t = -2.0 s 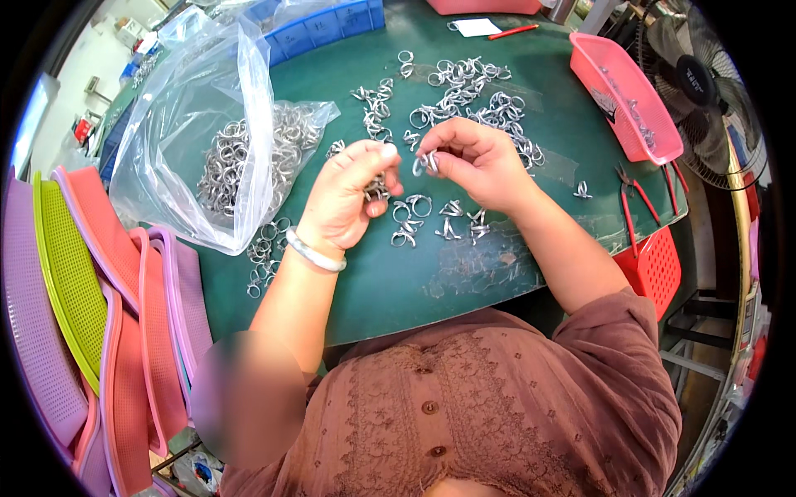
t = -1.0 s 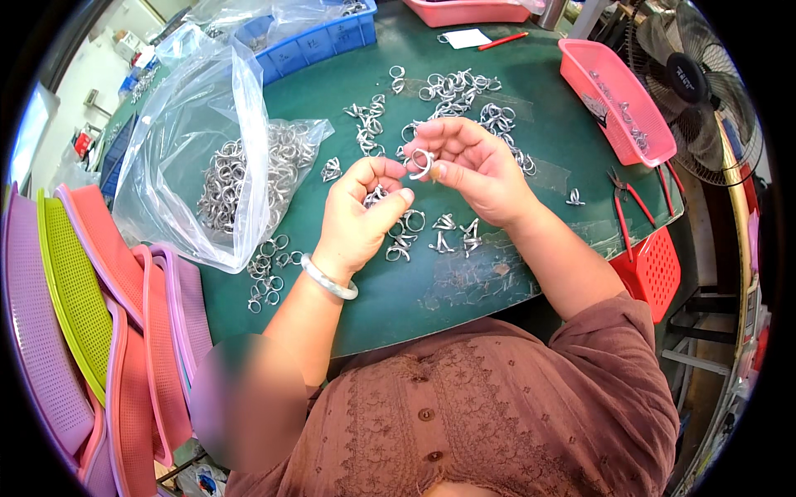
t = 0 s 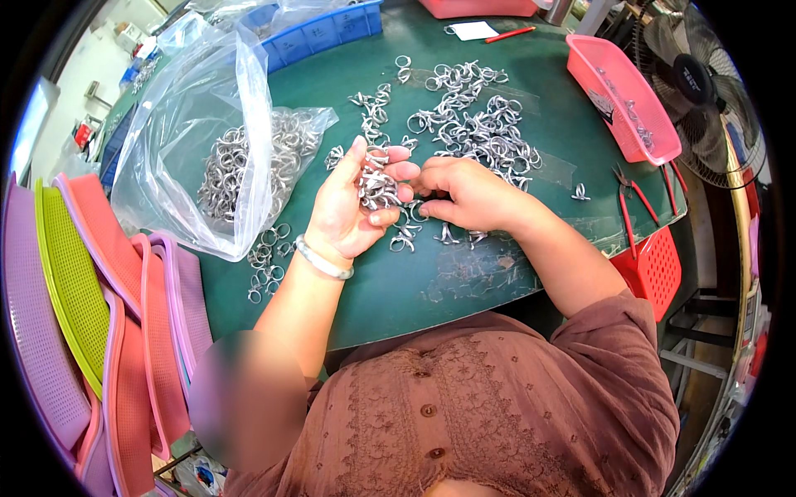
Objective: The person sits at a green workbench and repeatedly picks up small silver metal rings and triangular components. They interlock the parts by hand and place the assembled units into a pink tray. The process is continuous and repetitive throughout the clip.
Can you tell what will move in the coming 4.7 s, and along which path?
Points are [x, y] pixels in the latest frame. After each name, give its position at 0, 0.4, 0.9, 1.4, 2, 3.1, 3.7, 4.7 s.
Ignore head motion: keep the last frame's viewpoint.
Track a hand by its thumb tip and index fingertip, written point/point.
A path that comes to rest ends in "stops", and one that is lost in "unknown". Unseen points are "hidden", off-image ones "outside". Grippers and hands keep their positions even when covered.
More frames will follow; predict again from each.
handful of silver rings: [377, 184] [373, 178] [392, 208] [403, 217] [379, 193] [377, 172] [375, 178] hidden
silver metal ring: [418, 210] [424, 191] [428, 173] [431, 176] hidden hidden hidden hidden
silver metal ring: [400, 218] [400, 218] [400, 218] [400, 218] [400, 218] [400, 218] [400, 218] [403, 180]
left hand: [354, 141]/[400, 151] [346, 138]/[386, 149] [404, 176]/[410, 179] [416, 189]/[422, 185] [382, 155]/[390, 138] [381, 165]/[392, 163] [366, 172]/[385, 153] [397, 181]/[399, 175]
right hand: [427, 212]/[414, 195] [427, 190]/[421, 184] [432, 171]/[422, 153] [434, 169]/[429, 128] [457, 142]/[449, 114] [425, 169]/[415, 162] [417, 206]/[406, 199] [413, 174]/[407, 182]

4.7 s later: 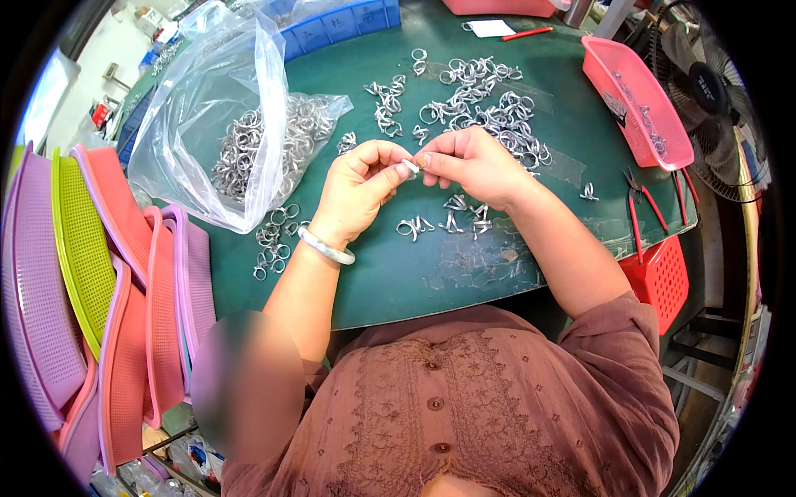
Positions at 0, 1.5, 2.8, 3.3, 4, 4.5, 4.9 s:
handful of silver rings: hidden [393, 198] [384, 190] [377, 187] [371, 172] [380, 186] hidden
silver metal ring: [405, 227] [424, 171] hidden hidden hidden hidden hidden
silver metal ring: hidden hidden [392, 171] [383, 173] [403, 162] [408, 163] [410, 164]
left hand: [406, 168]/[408, 162] [405, 174]/[414, 175] [386, 169]/[385, 168] [373, 164]/[376, 168] [399, 173]/[399, 168] [412, 181]/[411, 171] [412, 180]/[411, 168]
right hand: [421, 162]/[415, 170] [427, 161]/[420, 166] [417, 203]/[407, 183] [419, 205]/[418, 202] [422, 187]/[417, 167] [425, 171]/[414, 154] [427, 171]/[411, 152]

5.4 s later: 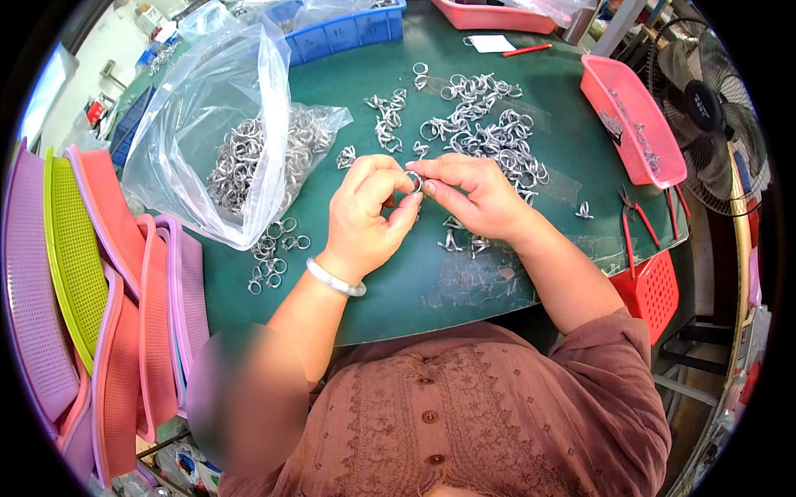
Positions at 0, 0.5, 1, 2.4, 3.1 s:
left hand: [414, 197]/[408, 188] [414, 196]/[408, 187] [412, 197]/[410, 189] [432, 225]/[423, 223] [418, 232]/[416, 225]
right hand: [431, 188]/[415, 170] [432, 185]/[417, 170] [430, 188]/[425, 185] [443, 206]/[441, 200] [435, 219]/[436, 214]

